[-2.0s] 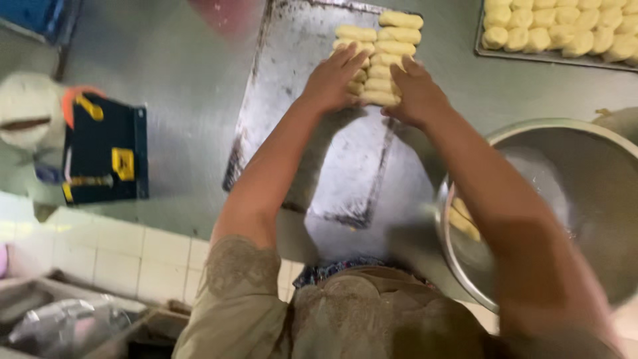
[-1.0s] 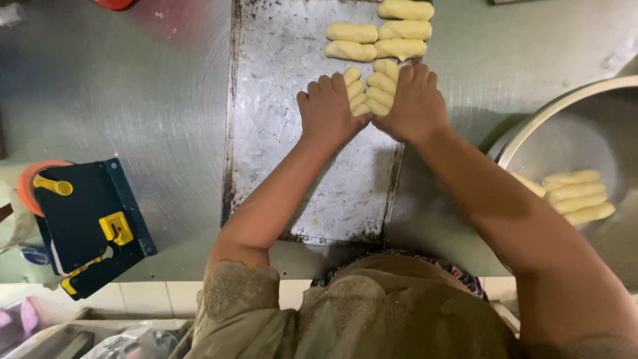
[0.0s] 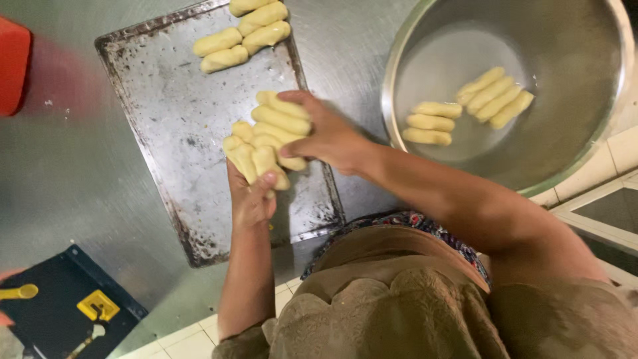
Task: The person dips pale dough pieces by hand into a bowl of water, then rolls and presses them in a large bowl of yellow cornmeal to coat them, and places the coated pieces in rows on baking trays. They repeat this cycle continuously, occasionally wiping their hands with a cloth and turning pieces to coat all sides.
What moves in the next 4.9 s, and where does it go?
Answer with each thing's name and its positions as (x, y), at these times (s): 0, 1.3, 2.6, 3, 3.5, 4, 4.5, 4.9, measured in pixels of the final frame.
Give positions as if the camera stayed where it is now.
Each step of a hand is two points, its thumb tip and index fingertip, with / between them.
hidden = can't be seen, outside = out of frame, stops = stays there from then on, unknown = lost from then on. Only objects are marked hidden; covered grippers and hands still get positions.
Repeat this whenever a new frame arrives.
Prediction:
bunch of pale dough rolls: (254, 158) (437, 139) (405, 161) (405, 161) hidden hidden hidden hidden
bunch of pale dough rolls: (281, 124) (464, 137) (468, 141) (468, 141) hidden hidden hidden hidden
handful of wet dough rolls: hidden hidden (423, 85) (425, 81) (471, 86) outside outside hidden
handful of wet dough rolls: hidden hidden hidden hidden hidden (619, 110) (619, 110) (491, 133)
left hand: (276, 169)/(244, 131) (422, 141)/(423, 102) (430, 105)/(410, 95) (413, 71)/(397, 70) (447, 84)/(423, 71) outside (474, 23)/(454, 5) (435, 134)/(417, 89)
right hand: (279, 154)/(273, 96) (481, 146)/(436, 117) (425, 105)/(428, 61) (430, 64)/(419, 56) (456, 90)/(439, 58) outside outside (496, 110)/(455, 121)

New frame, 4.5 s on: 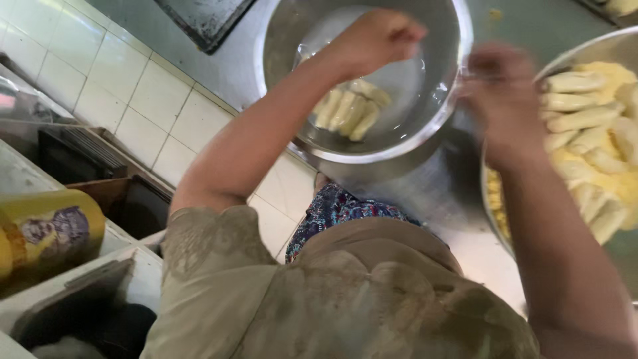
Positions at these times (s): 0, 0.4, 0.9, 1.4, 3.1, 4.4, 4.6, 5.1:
handful of wet dough rolls: (349, 110) (332, 111) (334, 110) (344, 134) (552, 97) hidden hidden hidden
handful of wet dough rolls: hidden hidden hidden hidden (307, 85) (299, 123) (308, 127) (310, 76)
handful of wet dough rolls: hidden hidden hidden hidden (337, 114) (339, 139) (344, 126) (365, 105)
left hand: (413, 57)/(421, 37) (332, 111)/(361, 77) (346, 106)/(355, 92) (330, 133)/(345, 123) (488, 108)/(505, 91) (309, 148)/(330, 140) (304, 135)/(327, 136) (305, 77)/(330, 90)
right hand: (463, 98)/(475, 68) (370, 139)/(346, 114) (380, 145)/(371, 115) (374, 161)/(373, 144) unknown

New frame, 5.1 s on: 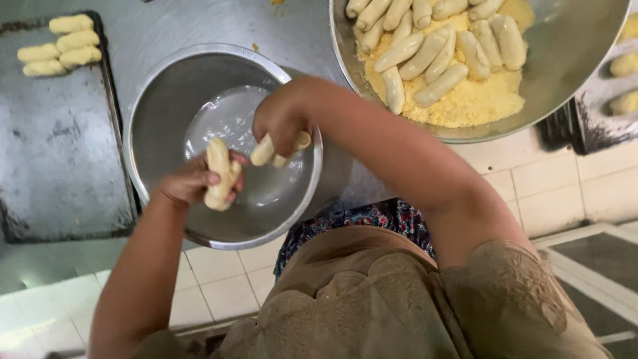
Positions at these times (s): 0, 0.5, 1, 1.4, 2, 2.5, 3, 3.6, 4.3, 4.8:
handful of wet dough rolls: (220, 175) (496, 100) hidden hidden hidden hidden hidden hidden hidden hidden
handful of wet dough rolls: (276, 149) (518, 69) hidden hidden hidden hidden hidden hidden hidden hidden
wet dough roll: hidden (217, 182) hidden hidden hidden (298, 82) hidden hidden hidden hidden
left hand: (220, 177)/(249, 160) (496, 119)/(494, 84) (248, 136)/(233, 122) (240, 159)/(232, 140) (211, 177)/(198, 154) (204, 117)/(177, 96) outside outside outside unknown
right hand: (290, 154)/(271, 149) (523, 84)/(505, 62) (339, 130)/(337, 122) (258, 165)/(249, 156) (249, 157)/(235, 147) (307, 111)/(283, 77) outside outside outside outside

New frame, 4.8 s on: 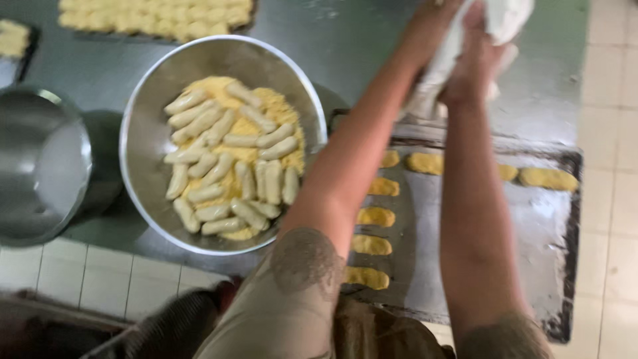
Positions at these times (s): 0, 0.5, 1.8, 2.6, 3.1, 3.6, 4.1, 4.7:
white cloth: (469, 45) (459, 44) (406, 105) stops
pale dough roll: hidden hidden (239, 107) (200, 122) (207, 126) (201, 115) hidden hidden
right hand: outside outside (272, 92)/(275, 96) (225, 125)/(223, 104) (225, 125)/(222, 103) (203, 114)/(205, 114) (233, 113)/(243, 89) (258, 111)/(266, 111)

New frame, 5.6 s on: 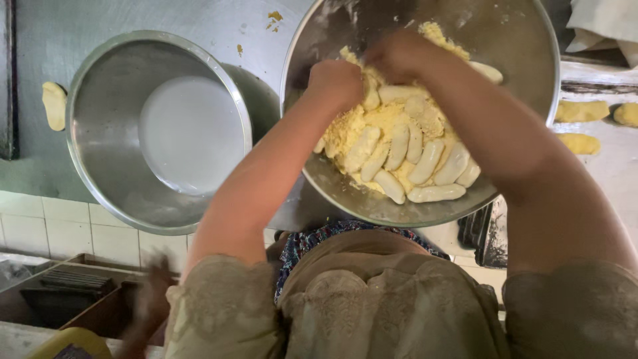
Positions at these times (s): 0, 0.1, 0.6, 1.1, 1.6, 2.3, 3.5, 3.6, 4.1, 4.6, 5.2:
cornmeal-coated dough roll: hidden hidden hidden hidden hidden hidden (391, 82) (389, 77) (385, 109) (494, 127) (596, 136)
left hand: (349, 85)/(346, 83) (352, 95)/(351, 95) (382, 47)/(374, 55) outside/(395, 15) (386, 45)/(375, 46) (352, 67)/(354, 55) (381, 80)/(382, 55) (383, 76)/(384, 61) (369, 115)/(380, 90) (469, 137)/(477, 106) (571, 145)/(581, 124)
right hand: (375, 60)/(365, 60) (366, 69)/(360, 71) (462, 45)/(465, 48) (411, 16)/(400, 42) (401, 55)/(406, 76) (388, 79)/(369, 70) (401, 87)/(390, 77) (407, 84)/(399, 71) (397, 122)/(399, 95) (514, 128)/(505, 105) (596, 133)/(605, 121)

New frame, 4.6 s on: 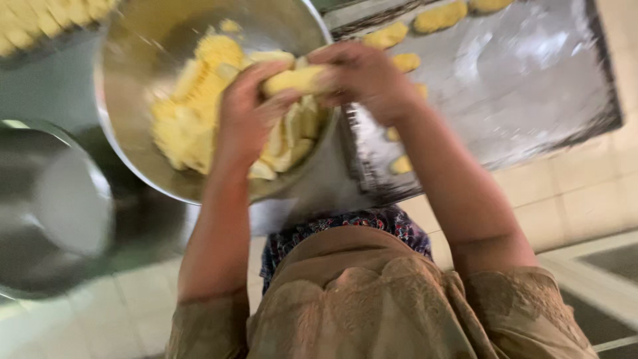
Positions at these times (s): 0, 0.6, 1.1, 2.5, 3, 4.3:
cornmeal-coated dough roll: (299, 81) (435, 55) (434, 56) (449, 50) stops
left hand: (293, 98)/(286, 71) (426, 72)/(421, 51) (437, 90)/(427, 60) (211, 82)/(206, 56) (200, 78)/(200, 63) (181, 65)/(208, 54)
right hand: (330, 75)/(319, 61) (439, 53)/(442, 41) (441, 79)/(434, 59) (224, 48)/(211, 47) (256, 125)/(236, 112) (191, 71)/(179, 53)

